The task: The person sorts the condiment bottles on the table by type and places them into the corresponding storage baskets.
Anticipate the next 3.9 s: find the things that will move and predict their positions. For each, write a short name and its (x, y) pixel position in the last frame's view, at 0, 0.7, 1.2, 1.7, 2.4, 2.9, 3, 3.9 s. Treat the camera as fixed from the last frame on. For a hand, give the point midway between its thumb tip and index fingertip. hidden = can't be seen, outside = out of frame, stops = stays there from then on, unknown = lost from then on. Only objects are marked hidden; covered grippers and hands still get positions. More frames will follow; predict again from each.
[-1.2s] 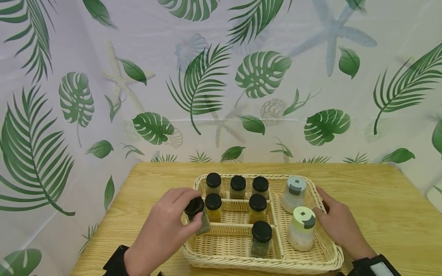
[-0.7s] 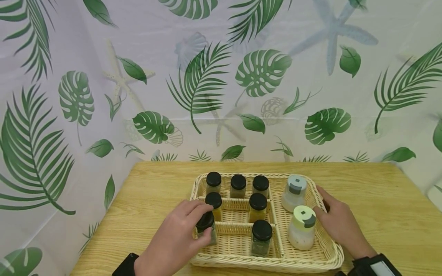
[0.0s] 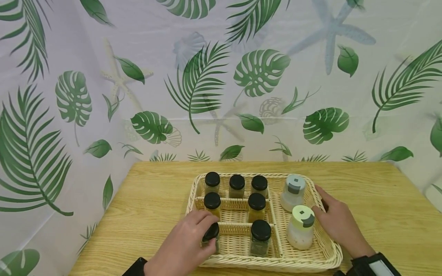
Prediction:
black-lidded glass jar of green herbs: (211, 238) (213, 235) (213, 234) (213, 234) (213, 234) (214, 220) (214, 216) (216, 192)
wicker basket with dividers: (262, 223) (262, 223) (262, 223) (262, 223) (261, 223) (260, 211) (260, 207) (257, 186)
left hand: (225, 221) (226, 218) (226, 217) (219, 204) (201, 196) (203, 193) (204, 189) (207, 172)
right hand: (313, 187) (313, 187) (312, 187) (312, 187) (312, 187) (308, 178) (307, 175) (301, 161)

